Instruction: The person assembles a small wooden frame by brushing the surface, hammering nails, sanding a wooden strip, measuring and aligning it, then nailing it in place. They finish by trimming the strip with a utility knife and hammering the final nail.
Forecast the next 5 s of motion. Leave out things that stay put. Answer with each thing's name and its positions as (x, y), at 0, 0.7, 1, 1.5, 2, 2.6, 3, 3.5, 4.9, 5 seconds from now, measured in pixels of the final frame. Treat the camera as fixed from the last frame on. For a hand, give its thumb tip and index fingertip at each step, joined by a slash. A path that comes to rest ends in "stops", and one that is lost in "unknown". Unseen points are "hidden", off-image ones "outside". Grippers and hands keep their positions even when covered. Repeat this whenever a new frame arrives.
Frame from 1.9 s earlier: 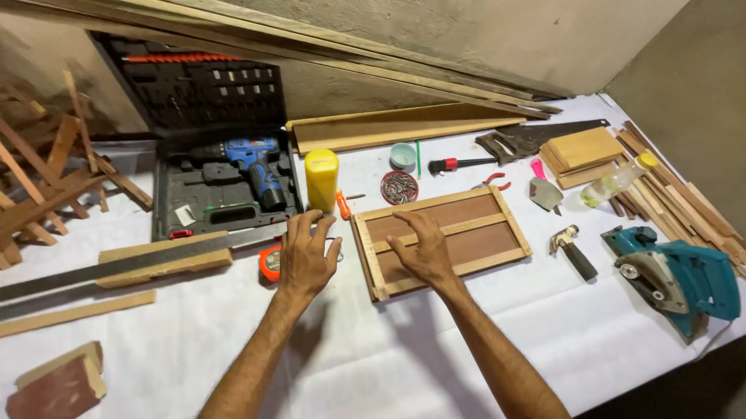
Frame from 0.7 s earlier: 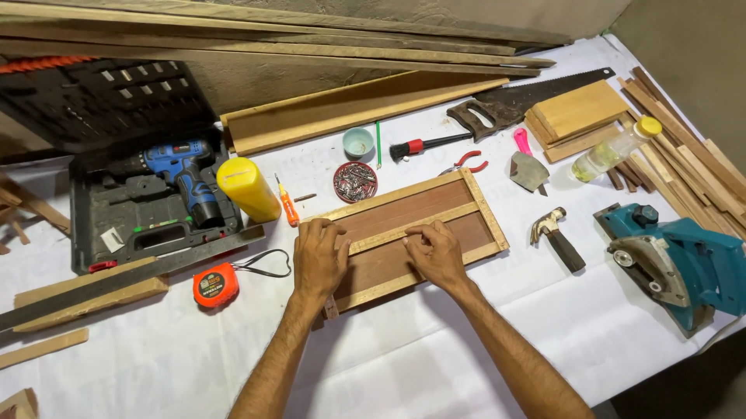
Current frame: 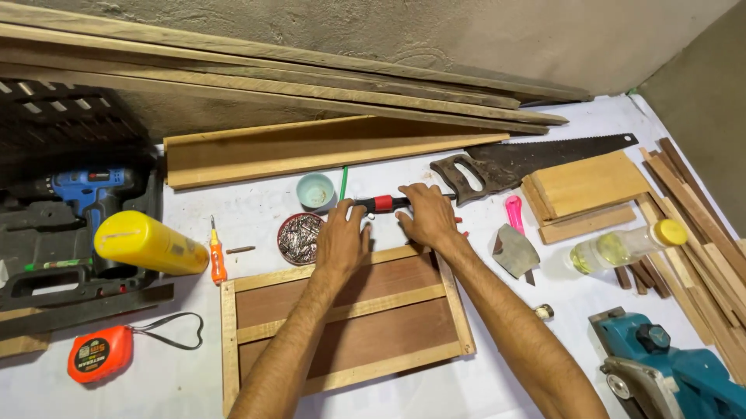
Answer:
black brush with red collar: (399, 203) (370, 243) (345, 294) (316, 385) (384, 370) (454, 357) (320, 359) (334, 355) (401, 286) (394, 267)
left hand: (366, 228)/(361, 211) (336, 260)/(329, 244) (303, 336)/(295, 320) outside outside/(332, 400) (366, 403)/(375, 385) outside/(247, 407) (265, 411)/(278, 394) (353, 324)/(342, 314) (349, 303)/(336, 292)
right hand: (398, 216)/(402, 191) (379, 248)/(378, 241) (331, 331)/(332, 307) (281, 404)/(275, 382) (357, 389)/(355, 374) (427, 370)/(424, 364) (295, 387)/(298, 376) (305, 384)/(318, 382) (411, 291)/(403, 285) (413, 269)/(403, 262)

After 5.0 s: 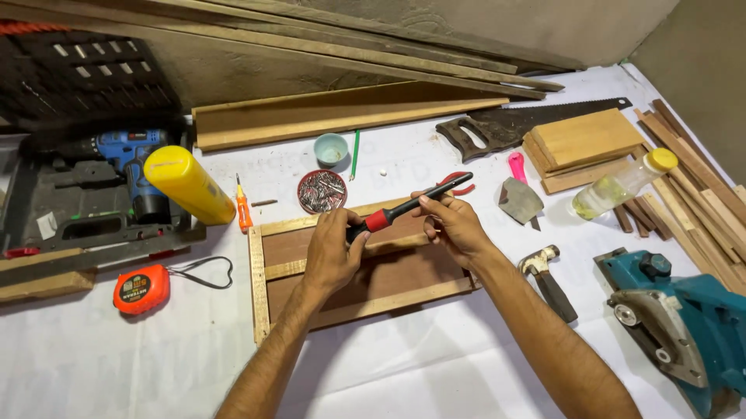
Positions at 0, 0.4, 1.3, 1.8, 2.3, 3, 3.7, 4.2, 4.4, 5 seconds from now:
black brush with red collar: (406, 207) (406, 161) (414, 150) (412, 159) stops
claw hammer: (549, 285) (549, 285) (549, 285) (544, 272) (537, 241) (486, 232) (507, 230) (521, 244) (528, 246) (530, 249)
left hand: (366, 234)/(355, 224) (386, 182)/(381, 163) (440, 176)/(435, 164) (534, 239)/(531, 224) (467, 253)/(453, 208) (474, 253)/(451, 208) (474, 254)/(452, 209) (473, 259)/(452, 213) (461, 260)/(446, 217) (482, 228)/(477, 196)
right hand: (424, 198)/(414, 198) (400, 158)/(401, 159) (479, 154)/(479, 149) (537, 278)/(552, 251) (537, 243)/(543, 226) (490, 230)/(490, 226) (509, 233)/(513, 205) (521, 255)/(531, 227) (525, 253)/(537, 224) (532, 249)/(553, 218)

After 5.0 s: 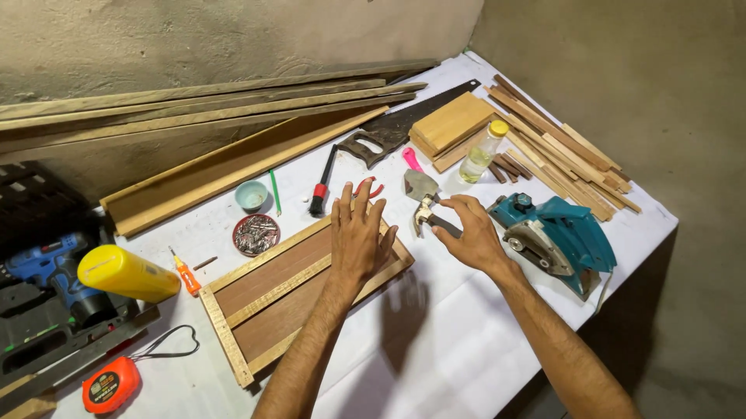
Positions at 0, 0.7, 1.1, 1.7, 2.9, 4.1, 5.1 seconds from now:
short thin wooden strip: hidden hidden hidden (550, 169) (614, 112) (623, 108) (550, 147)
left hand: (394, 228)/(381, 205) (542, 166)/(532, 152) (581, 154)/(568, 145) (560, 162)/(549, 153) (605, 125)/(604, 138) (605, 127)/(597, 136) (527, 177)/(515, 193)
right hand: (437, 231)/(443, 202) (584, 164)/(591, 143) (628, 143)/(624, 130) (571, 194)/(561, 186) (611, 99)/(594, 95) (633, 83)/(604, 85) (560, 124)/(542, 129)

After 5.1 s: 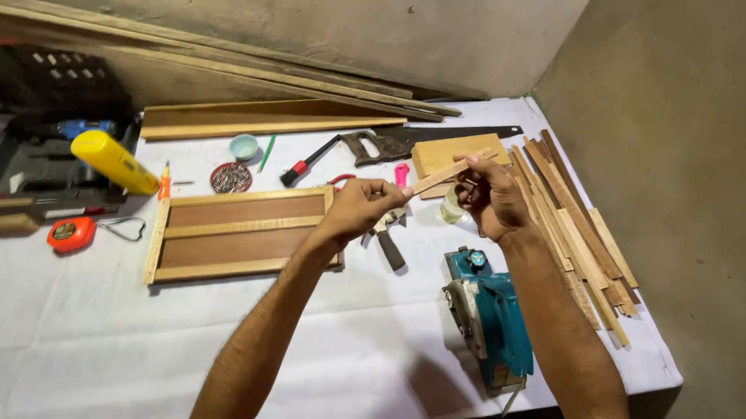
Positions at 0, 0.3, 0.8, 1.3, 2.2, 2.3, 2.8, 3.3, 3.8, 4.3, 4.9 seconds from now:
short thin wooden strip: (445, 175) (346, 194) (191, 197) (38, 253) outside outside outside stops
left hand: (409, 194)/(403, 208) (314, 206)/(309, 205) (158, 195)/(158, 197) (22, 246)/(10, 237) outside (1, 272)/outside outside outside outside outside outside
right hand: (472, 158)/(460, 159) (409, 173)/(401, 170) (271, 186)/(271, 182) (126, 258)/(130, 244) outside/(7, 304) outside/(8, 310) outside outside outside outside outside

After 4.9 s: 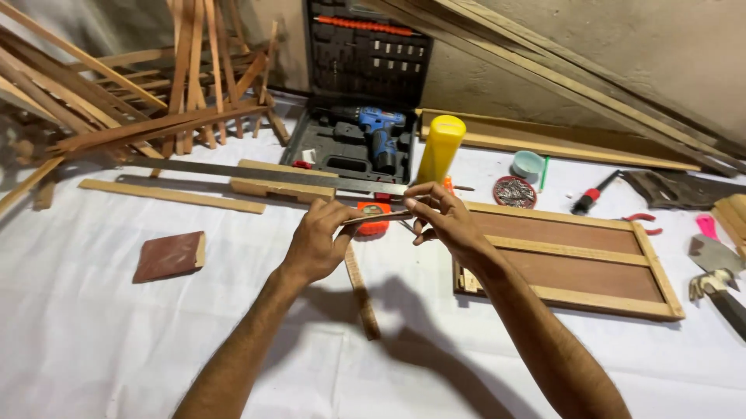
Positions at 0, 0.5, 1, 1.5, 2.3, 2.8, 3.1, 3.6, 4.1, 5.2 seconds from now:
short thin wooden strip: (359, 285) (359, 285) (359, 285) (359, 285) (359, 285) (375, 315) (382, 333) (376, 293) (376, 290) (346, 240)
small folded sandpaper with tan backing: (378, 218) (416, 227) (376, 253) (363, 281) (352, 251) (361, 283) (363, 282) (354, 240) (348, 235) (344, 254)
orange tape measure: (372, 219) (372, 219) (372, 219) (372, 219) (372, 219) (372, 219) (372, 219) (381, 210) (388, 201) (400, 218)
left hand: (349, 231)/(359, 216) (390, 231)/(392, 221) (357, 279)/(358, 247) (357, 301)/(362, 288) (338, 264)/(350, 250) (338, 300)/(356, 272) (392, 347)/(355, 277) (373, 287)/(345, 231) (392, 334)/(377, 288) (345, 278)/(341, 250)
right hand: (410, 203)/(407, 200) (437, 233)/(435, 230) (402, 257)/(396, 245) (387, 289)/(376, 277) (371, 264)/(358, 248) (376, 301)/(360, 274) (381, 306)/(363, 276) (373, 259)/(354, 234) (366, 234)/(354, 227) (366, 276)/(354, 254)

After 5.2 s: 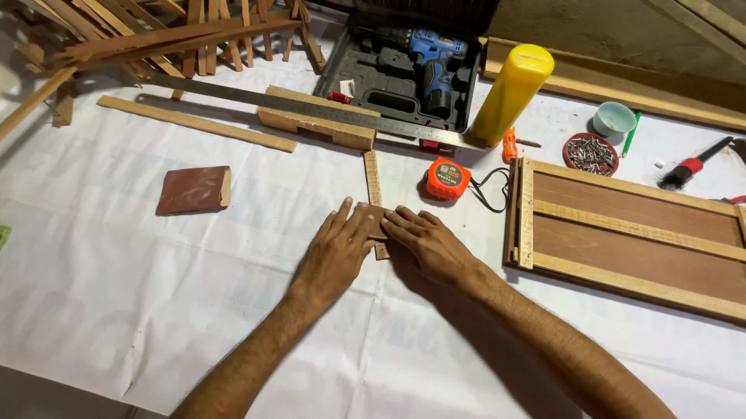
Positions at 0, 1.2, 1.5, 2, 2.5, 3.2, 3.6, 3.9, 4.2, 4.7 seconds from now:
short thin wooden strip: (375, 203) (376, 232) (383, 252) (383, 252) (383, 252) (383, 252) (383, 252) (383, 252) (383, 252) (382, 260)
small folded sandpaper with tan backing: (373, 221) (376, 237) (378, 212) (373, 199) (383, 250) (378, 193) (384, 254) (383, 234) (379, 212) (394, 207)
left hand: (371, 246)/(369, 214) (375, 260)/(374, 230) (360, 232)/(373, 210) (344, 214)/(369, 191) (359, 270)/(377, 246) (353, 210)/(373, 189) (358, 275)/(378, 250) (361, 256)/(378, 235) (356, 233)/(372, 214) (388, 239)/(359, 225)
right hand: (394, 246)/(384, 220) (399, 257)/(381, 232) (387, 236)/(379, 208) (386, 216)/(378, 195) (399, 274)/(389, 252) (388, 209)/(383, 193) (400, 272)/(388, 249) (395, 258)/(386, 234) (390, 232)/(380, 207) (426, 223)/(420, 212)

